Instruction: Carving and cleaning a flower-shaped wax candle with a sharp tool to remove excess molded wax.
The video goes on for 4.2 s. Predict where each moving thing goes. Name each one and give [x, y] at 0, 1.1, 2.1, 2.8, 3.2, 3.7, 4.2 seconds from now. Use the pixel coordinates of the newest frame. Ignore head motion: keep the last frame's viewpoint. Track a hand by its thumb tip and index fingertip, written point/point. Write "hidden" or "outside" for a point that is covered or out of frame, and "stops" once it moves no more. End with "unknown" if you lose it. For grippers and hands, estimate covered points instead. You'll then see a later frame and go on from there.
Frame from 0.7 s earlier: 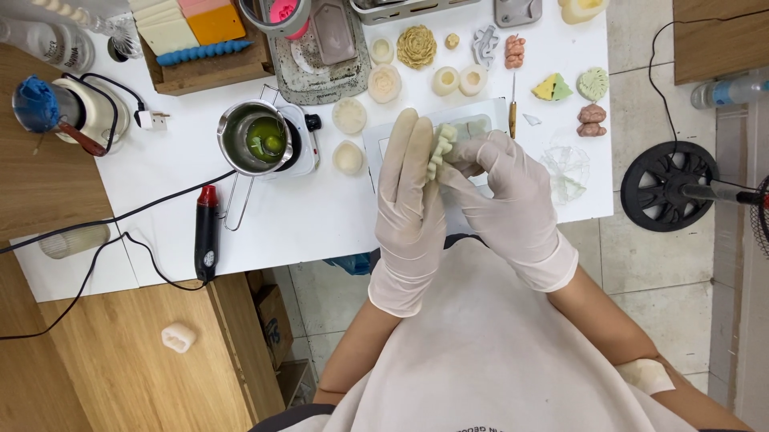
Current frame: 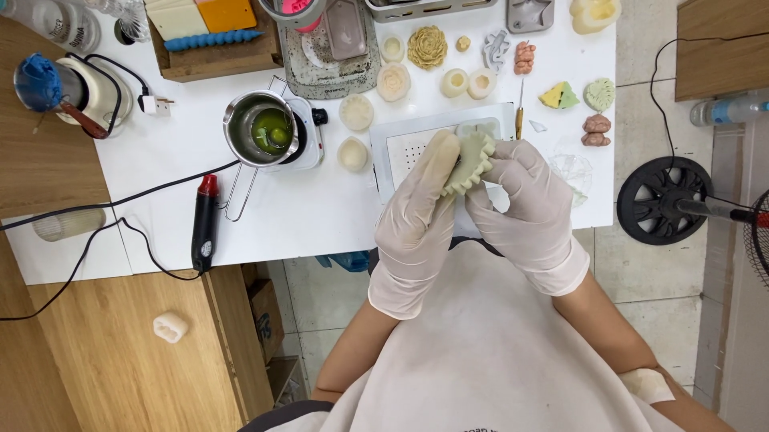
pale green flower-shaped wax candle: [469, 161] [482, 273] [490, 319] [462, 179] [460, 179] [461, 186] [463, 185]
left hand: [455, 185]/[449, 141] [481, 272]/[475, 229] [492, 333]/[492, 287] [453, 184]/[444, 145] [449, 170]/[439, 128] [448, 157]/[456, 141] [453, 161]/[462, 143]
right hand: [473, 178]/[478, 164] [494, 263]/[510, 242] [502, 302]/[526, 295] [486, 180]/[506, 129] [469, 191]/[471, 156] [466, 197]/[464, 159] [468, 189]/[469, 167]

